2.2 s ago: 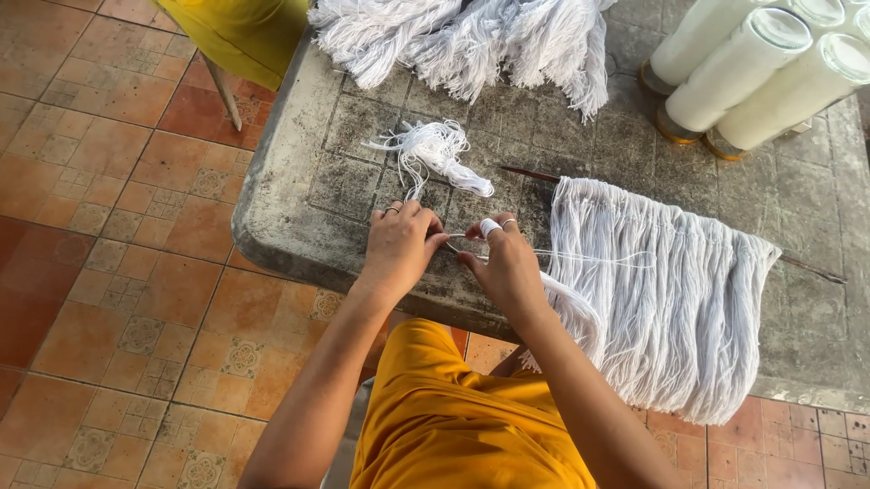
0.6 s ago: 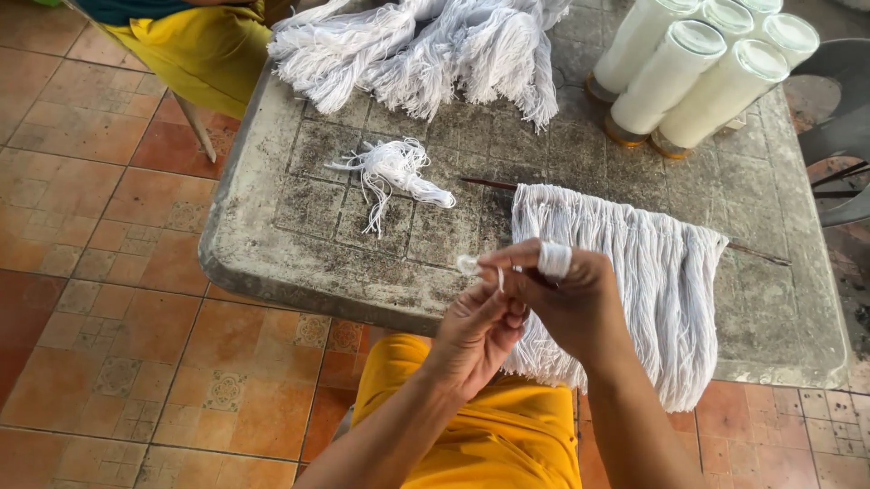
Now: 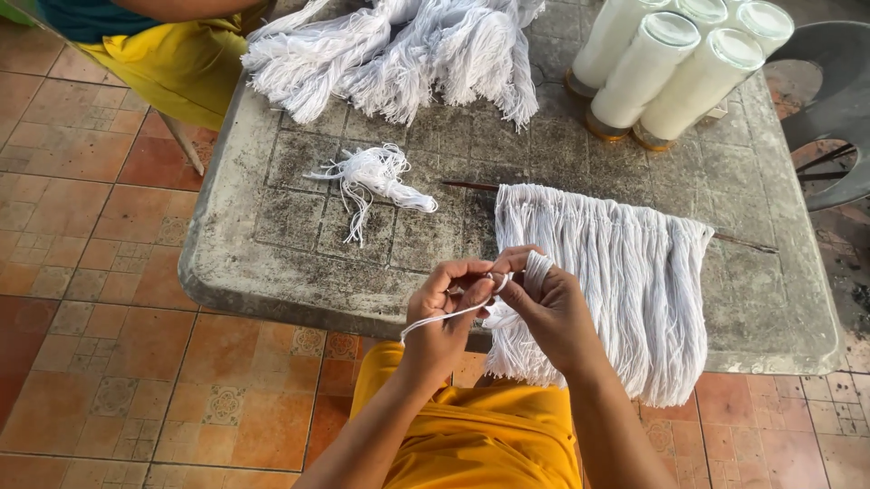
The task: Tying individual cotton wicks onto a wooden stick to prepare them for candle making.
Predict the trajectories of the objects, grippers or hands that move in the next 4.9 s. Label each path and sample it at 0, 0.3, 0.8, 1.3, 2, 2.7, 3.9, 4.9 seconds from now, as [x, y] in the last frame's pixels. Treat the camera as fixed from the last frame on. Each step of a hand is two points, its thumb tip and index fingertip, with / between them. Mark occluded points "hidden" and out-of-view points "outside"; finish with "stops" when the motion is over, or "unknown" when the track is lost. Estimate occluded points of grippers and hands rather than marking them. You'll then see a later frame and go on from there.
bunch of knotted white wicks: [536, 272] [536, 277] [556, 265] [546, 276] [527, 275] [534, 267] [536, 281] [527, 282]
single white cotton wick: [459, 311] [448, 306] [502, 277] [508, 280] [488, 283] [490, 279] [521, 273] [527, 269]
left hand: [490, 284]/[491, 271] [491, 286]/[481, 279] [516, 307]/[504, 296] [500, 277]/[502, 277] [479, 276]/[477, 283] [484, 280]/[481, 286] [512, 288]/[502, 287] [509, 283]/[511, 281]
right hand: [486, 286]/[486, 286] [485, 287]/[488, 288] [501, 269]/[509, 268] [509, 291]/[511, 290] [505, 276]/[494, 289] [482, 290]/[485, 287] [556, 250]/[514, 239] [543, 262]/[506, 245]

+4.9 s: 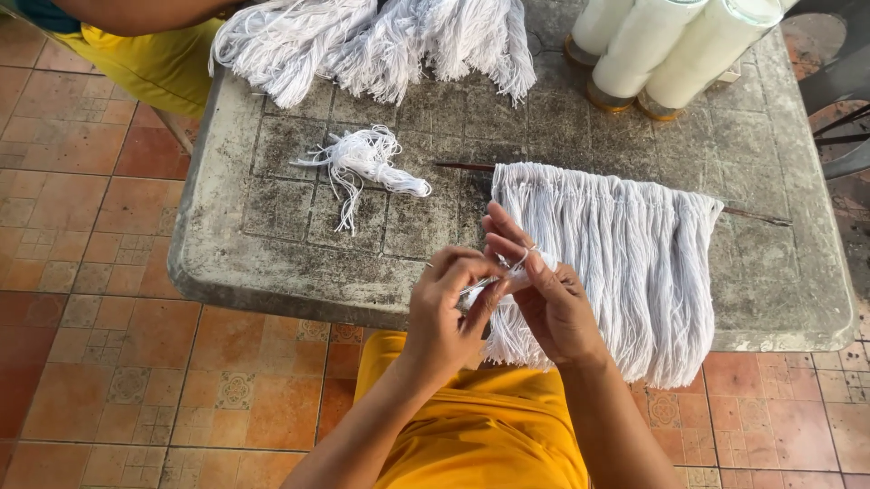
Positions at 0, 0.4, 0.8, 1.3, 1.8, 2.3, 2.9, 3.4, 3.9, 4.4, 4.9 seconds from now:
bunch of knotted white wicks: [517, 277] [534, 276] [553, 261] [513, 257] [464, 183] [446, 177] [464, 174] [574, 367] [605, 196] [490, 222] [491, 290]
single white cotton wick: [517, 264] [519, 264] [477, 285] hidden hidden hidden hidden hidden hidden hidden hidden
single white cotton wick: hidden hidden hidden hidden hidden hidden [430, 189] [453, 214] [478, 241] [437, 253] [475, 246]
left hand: [497, 278]/[500, 276] [509, 272]/[507, 267] [449, 303]/[445, 305] [467, 269]/[468, 285] [390, 206]/[397, 198] [396, 207]/[400, 188] [420, 209]/[425, 186] [417, 212]/[427, 185] [436, 256]/[456, 244] [355, 249]/[355, 245] [372, 265]/[360, 266]
right hand: [533, 255]/[494, 238] [560, 251]/[521, 241] [595, 226]/[566, 211] [599, 206]/[579, 206] [436, 205]/[437, 198] [423, 190]/[426, 188] [438, 184]/[435, 189] [599, 340]/[598, 345] [562, 219]/[563, 207] [466, 245]/[472, 234] [379, 265]/[385, 259]

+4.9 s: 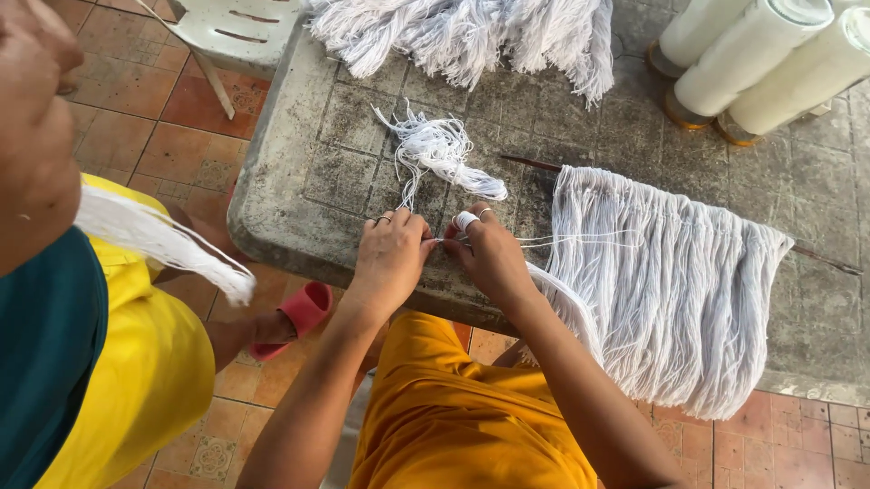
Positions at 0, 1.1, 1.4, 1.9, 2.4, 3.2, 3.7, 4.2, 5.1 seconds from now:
bunch of knotted white wicks: [555, 288] [592, 208] [745, 239] [626, 236] [686, 281] [677, 276] [653, 275] [626, 271] [640, 274]
single white cotton wick: [544, 240] [537, 253] [571, 209] [551, 244] [534, 286] [614, 276] [608, 273] [588, 276] [604, 272]
left hand: [435, 244]/[423, 243] [510, 235]/[530, 230] [460, 212]/[463, 214] [539, 262]/[532, 262] [588, 278]/[595, 277] [598, 279]/[591, 280] [614, 286]/[621, 273] [580, 266]/[577, 265] [595, 263]/[612, 242]
right hand: [444, 245]/[450, 240] [532, 213]/[540, 218] [688, 215]/[701, 230] [556, 243]/[568, 243] [606, 290]/[608, 283] [604, 283]/[610, 281] [617, 272]/[599, 286] [605, 266]/[582, 283] [590, 296]/[588, 293]

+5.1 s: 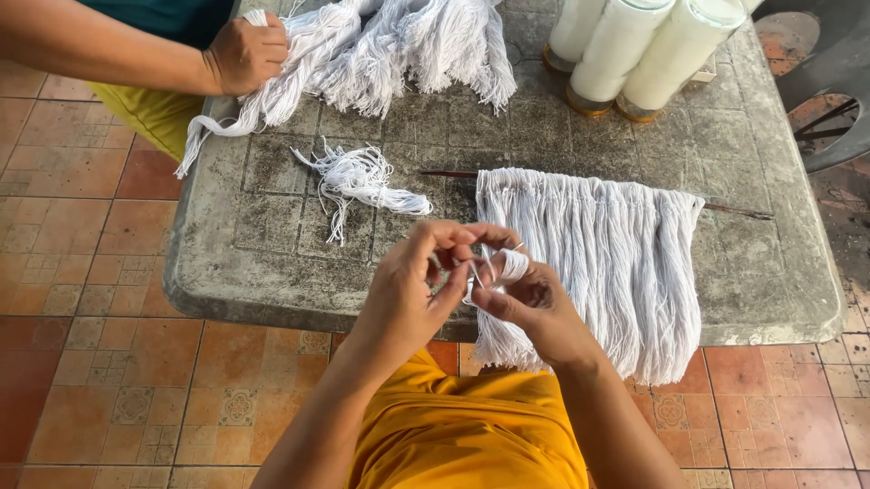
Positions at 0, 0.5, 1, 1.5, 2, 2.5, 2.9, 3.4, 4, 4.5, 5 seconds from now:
bunch of knotted white wicks: [513, 266] [526, 261] [546, 270] [483, 278] [453, 196] [489, 294] [552, 255] [566, 307] [490, 282] [444, 286] [633, 261]
single white cotton wick: [477, 272] [497, 248] hidden hidden hidden hidden hidden hidden hidden hidden hidden
single white cotton wick: hidden hidden hidden hidden [424, 211] [394, 247] [492, 258] [452, 269] [425, 275] [476, 267] [473, 262]
left hand: [467, 265]/[471, 243] [496, 274]/[486, 275] [468, 290]/[477, 300] [389, 228]/[396, 220] [392, 228]/[395, 218] [389, 210]/[393, 204] [461, 273]/[495, 249] [329, 268]/[331, 261] [355, 294]/[344, 292] [354, 281]/[375, 265] [370, 285]/[375, 290]
right hand: [470, 297]/[473, 294] [554, 249]/[502, 204] [633, 228]/[623, 251] [480, 204]/[467, 209] [425, 209]/[428, 213] [496, 316]/[500, 316] [503, 264]/[504, 256] [589, 236]/[597, 256] [507, 245]/[499, 269] [387, 306]/[391, 295] [578, 237]/[585, 246]

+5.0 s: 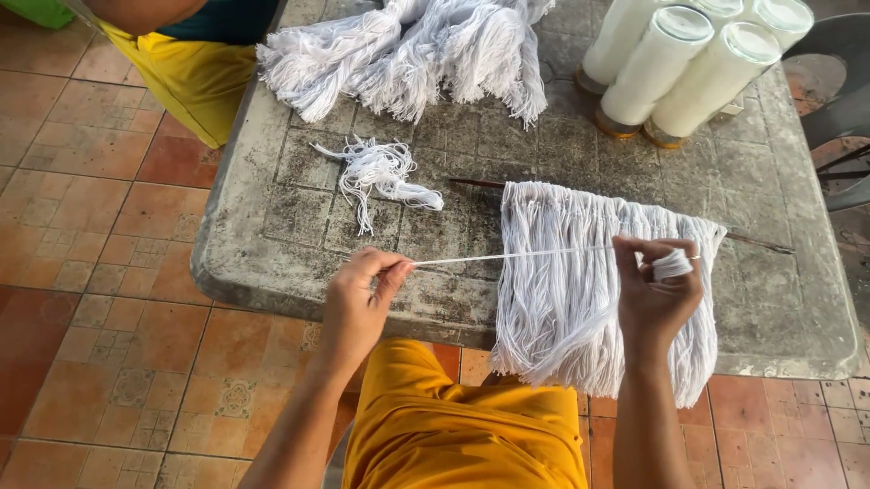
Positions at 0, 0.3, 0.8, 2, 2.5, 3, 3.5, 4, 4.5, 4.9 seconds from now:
bunch of knotted white wicks: [670, 266] [528, 269] [526, 282] [555, 274] [547, 272] [551, 273] [529, 291] [556, 280] [594, 274] [541, 253]
single white cotton wick: [510, 255] [477, 277] [473, 301] [510, 273] [505, 278] [511, 288] [507, 281] hidden hidden hidden
left hand: [411, 268]/[414, 273] [458, 276]/[461, 277] [489, 314]/[498, 304] [503, 274]/[504, 279] [492, 274]/[498, 279] [501, 284]/[502, 294] [508, 271]/[508, 251] [538, 300]/[511, 279] [424, 235]/[427, 236] [409, 221]/[412, 202]
right hand: [616, 239]/[623, 248] [484, 282]/[494, 275] [492, 302]/[474, 284] [515, 282]/[520, 283] [524, 271]/[514, 279] [516, 281]/[506, 285] [539, 292]/[520, 306] [584, 260]/[529, 234] [723, 239]/[709, 258] [443, 203]/[448, 199]

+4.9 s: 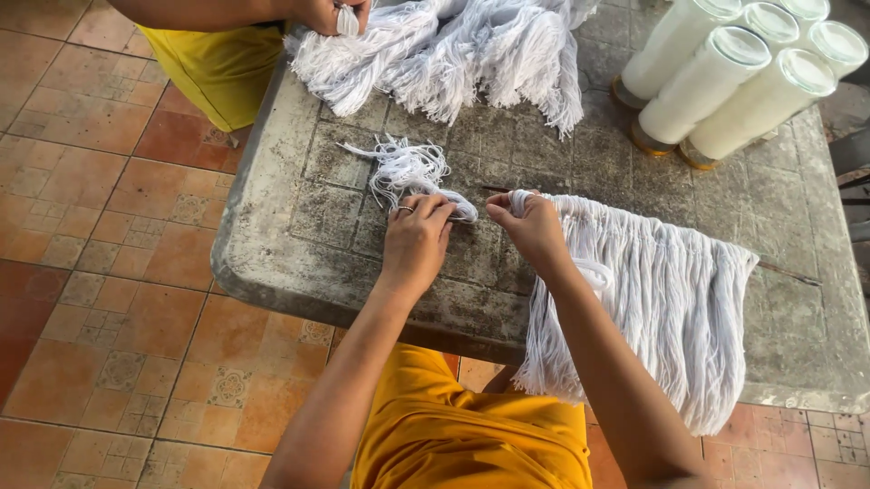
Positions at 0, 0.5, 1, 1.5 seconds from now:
bunch of knotted white wicks: [585, 272] [521, 206] [634, 314] [682, 252]
single white cotton wick: hidden [475, 214] [609, 396] [536, 264]
left hand: [447, 227]/[452, 209] [444, 223]/[449, 211] [490, 236]/[495, 213] [452, 280]/[469, 256]
right hand: [486, 212]/[489, 208] [491, 218]/[490, 226] [578, 328]/[583, 310] [630, 242]/[636, 239]

